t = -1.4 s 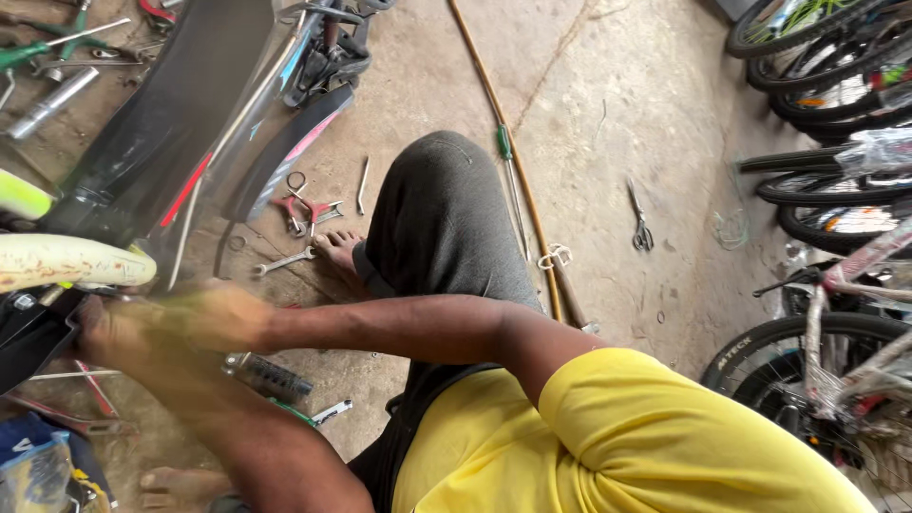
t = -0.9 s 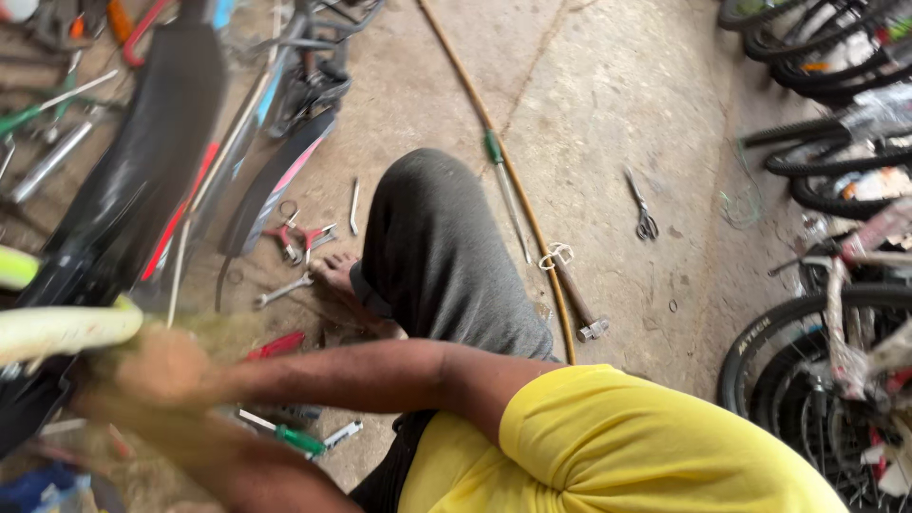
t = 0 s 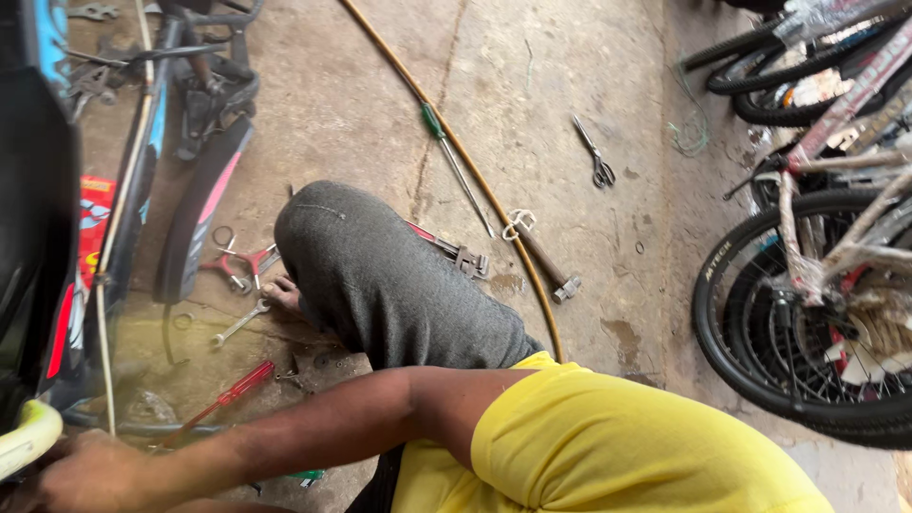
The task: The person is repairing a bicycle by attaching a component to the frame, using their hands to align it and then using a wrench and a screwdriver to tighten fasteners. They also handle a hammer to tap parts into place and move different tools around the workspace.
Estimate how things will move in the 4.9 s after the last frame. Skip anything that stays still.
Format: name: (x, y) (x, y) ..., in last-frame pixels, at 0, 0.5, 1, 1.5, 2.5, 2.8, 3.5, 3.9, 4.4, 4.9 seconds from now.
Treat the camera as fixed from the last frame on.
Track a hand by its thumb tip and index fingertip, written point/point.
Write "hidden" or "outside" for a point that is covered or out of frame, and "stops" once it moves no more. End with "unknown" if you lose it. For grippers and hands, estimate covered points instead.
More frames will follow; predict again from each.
black plastic mudguard: (28, 271) (14, 316) outside outside outside (25, 314) (85, 275) outside outside outside
left hand: (83, 396)/(92, 382) outside outside outside/(16, 402) (8, 419)/(22, 401) (34, 396)/(52, 386) outside outside outside outside
right hand: (72, 471)/(72, 436) (92, 432)/(57, 429) outside (29, 447)/(11, 444) (30, 451)/(21, 456) (59, 427)/(54, 431) (20, 419)/(27, 409) (156, 448)/(158, 434) outside outside

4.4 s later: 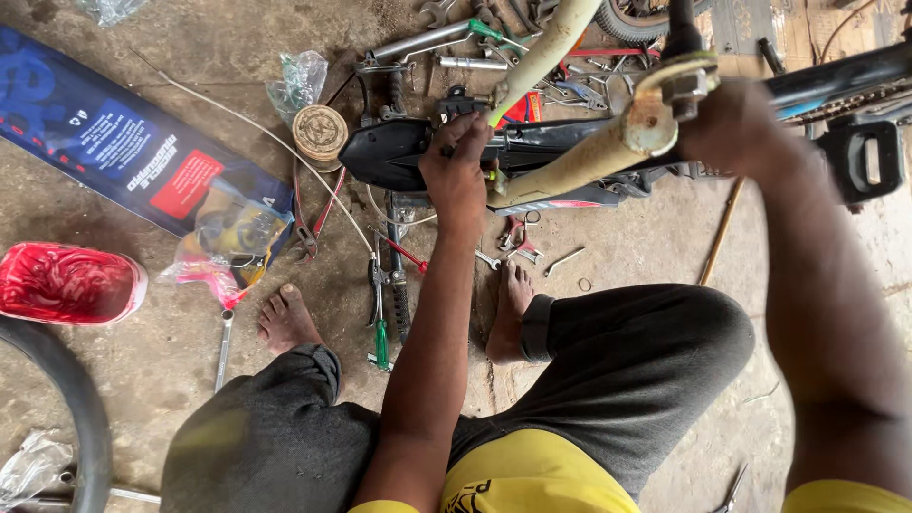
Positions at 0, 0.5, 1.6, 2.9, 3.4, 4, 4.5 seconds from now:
black plastic mudguard: (527, 147) (524, 146) (514, 146) (518, 148) (546, 161) (561, 145) (589, 151)
small steel wrench: hidden (484, 43) (455, 94) (463, 113) (554, 119) (708, 129) (693, 141)
left hand: (480, 122)/(483, 118) (485, 136)/(482, 121) (493, 137)/(498, 122) (464, 125)/(492, 128) (509, 129)/(527, 135) (480, 102)/(508, 112) (469, 112)/(498, 118)
right hand: (647, 129)/(642, 121) (501, 0)/outside (443, 78)/(443, 61) (439, 97)/(451, 97) (509, 50)/(516, 41) (726, 142)/(719, 147) (716, 146)/(710, 142)

